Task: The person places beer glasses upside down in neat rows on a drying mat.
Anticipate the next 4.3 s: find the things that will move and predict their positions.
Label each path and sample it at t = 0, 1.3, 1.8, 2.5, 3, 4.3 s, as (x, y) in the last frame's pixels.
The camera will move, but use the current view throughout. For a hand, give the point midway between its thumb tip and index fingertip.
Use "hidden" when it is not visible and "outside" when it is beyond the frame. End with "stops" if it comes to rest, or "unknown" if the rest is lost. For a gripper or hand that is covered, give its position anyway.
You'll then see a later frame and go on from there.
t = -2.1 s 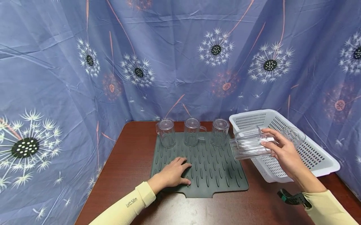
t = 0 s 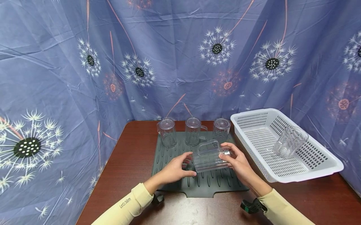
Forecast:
clear beer glass with handle: (212, 159) (205, 159) (202, 159) (188, 157) (177, 154) (166, 153)
left hand: (198, 163) (196, 157) (195, 156) (187, 153) (178, 150) (170, 146)
right hand: (223, 151) (218, 154) (215, 156) (218, 156) (221, 156) (240, 146)

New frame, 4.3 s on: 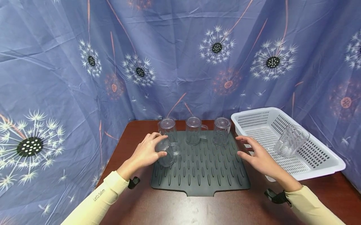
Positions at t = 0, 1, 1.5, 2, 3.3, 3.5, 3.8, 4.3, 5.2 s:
left hand: (170, 145) (172, 145) (174, 145) (181, 149) (200, 174) (200, 176) (199, 179) (198, 181) (198, 182)
right hand: (240, 145) (260, 137) (267, 136) (276, 133) (288, 128) (287, 128) (287, 127) (290, 128) (289, 131)

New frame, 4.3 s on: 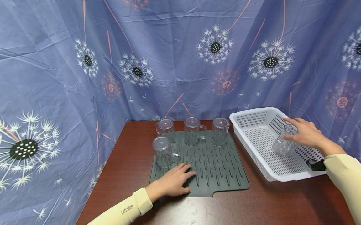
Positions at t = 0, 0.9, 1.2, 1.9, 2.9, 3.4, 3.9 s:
clear beer glass with handle: (287, 139) (287, 140) (286, 140) (282, 137) (273, 131) (266, 132) (258, 137)
right hand: (288, 127) (287, 131) (286, 131) (285, 126) (282, 121) (279, 123) (272, 129)

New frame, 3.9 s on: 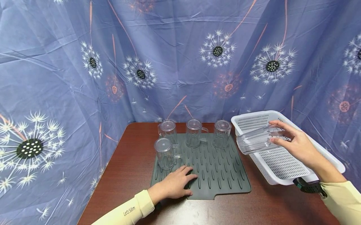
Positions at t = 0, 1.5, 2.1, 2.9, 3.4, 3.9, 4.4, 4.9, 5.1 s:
clear beer glass with handle: (259, 140) (238, 156) (229, 160) (221, 164) (219, 163) (218, 163) (216, 162) (215, 160) (214, 159)
right hand: (274, 131) (251, 147) (243, 153) (236, 157) (234, 158) (233, 157) (232, 158) stops

